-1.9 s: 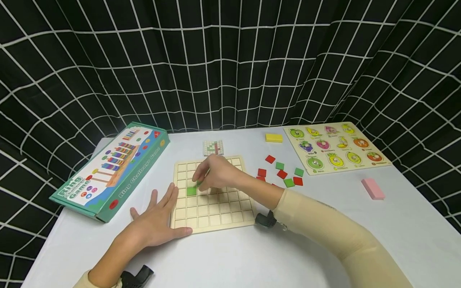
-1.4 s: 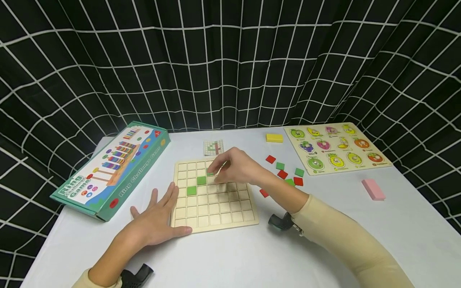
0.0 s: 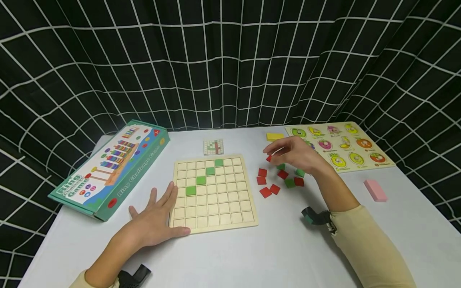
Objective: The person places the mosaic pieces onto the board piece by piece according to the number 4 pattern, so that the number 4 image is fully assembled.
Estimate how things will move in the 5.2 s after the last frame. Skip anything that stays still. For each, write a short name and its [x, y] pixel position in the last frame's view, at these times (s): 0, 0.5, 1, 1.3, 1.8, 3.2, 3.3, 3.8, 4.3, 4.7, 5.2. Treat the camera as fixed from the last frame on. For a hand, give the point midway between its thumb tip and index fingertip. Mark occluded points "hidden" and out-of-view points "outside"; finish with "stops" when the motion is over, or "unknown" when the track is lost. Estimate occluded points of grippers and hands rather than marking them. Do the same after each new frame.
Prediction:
green square mosaic tile: [281, 166] [281, 166] [281, 166] [281, 166] [281, 165] [280, 162] [280, 161] [271, 164] [255, 171] [243, 176] [229, 184]
right hand: [272, 157] [279, 157] [285, 163] [285, 166] [285, 166] [285, 162] [284, 161] [275, 164] [261, 171] [249, 178] [234, 185]

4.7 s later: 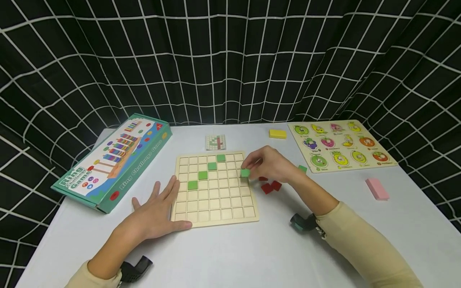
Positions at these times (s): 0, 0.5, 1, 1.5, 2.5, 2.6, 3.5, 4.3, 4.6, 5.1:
green square mosaic tile: [246, 173] [231, 180] [216, 185] [201, 192] [192, 194] stops
right hand: [251, 175] [236, 181] [222, 187] [207, 194] [198, 196] [198, 196] [199, 193] [224, 174] [241, 169] [271, 163]

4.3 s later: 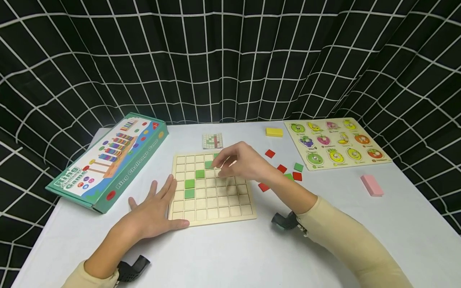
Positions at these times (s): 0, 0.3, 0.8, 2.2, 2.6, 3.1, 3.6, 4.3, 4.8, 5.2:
light green square mosaic tile: [289, 176] [289, 176] [289, 176] [289, 176] [288, 177] [287, 176] [282, 174] [273, 175] [266, 174] [255, 173]
right hand: [221, 172] [238, 167] [268, 161] [291, 177] [291, 178] [290, 178] [285, 175] [277, 176] [270, 175] [259, 175]

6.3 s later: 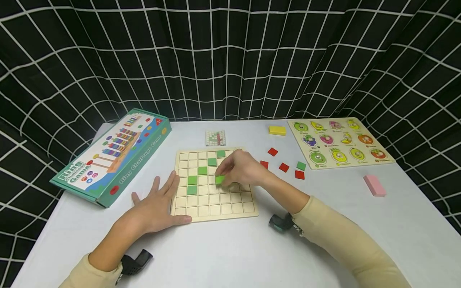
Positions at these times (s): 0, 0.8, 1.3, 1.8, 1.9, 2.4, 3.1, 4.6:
light green square mosaic tile: [220, 180] [203, 187] stops
right hand: [226, 182] [209, 190] [209, 191] [209, 192] [208, 192] [216, 181] [253, 167] [302, 160]

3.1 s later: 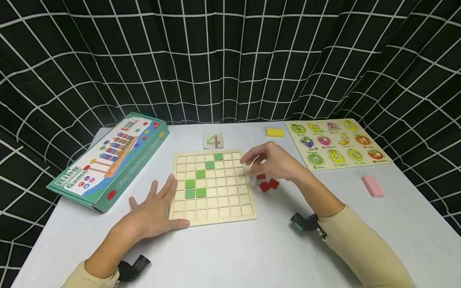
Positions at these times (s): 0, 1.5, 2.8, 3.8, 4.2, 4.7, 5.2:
green square mosaic tile: [298, 168] [298, 168] [296, 166] [289, 163] [280, 165] [266, 167] [249, 174]
right hand: [250, 169] [300, 162] [299, 167] [292, 163] [286, 164] [271, 168] [254, 176]

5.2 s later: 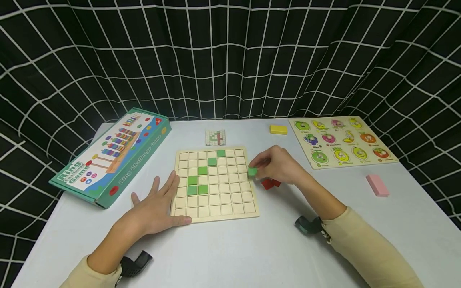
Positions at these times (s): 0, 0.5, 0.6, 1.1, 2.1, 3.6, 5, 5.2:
green square mosaic tile: [252, 172] [237, 179] [233, 180] [221, 185] [214, 188] stops
right hand: [257, 173] [242, 180] [237, 182] [226, 187] [219, 189] [252, 154] [278, 151] [277, 151]

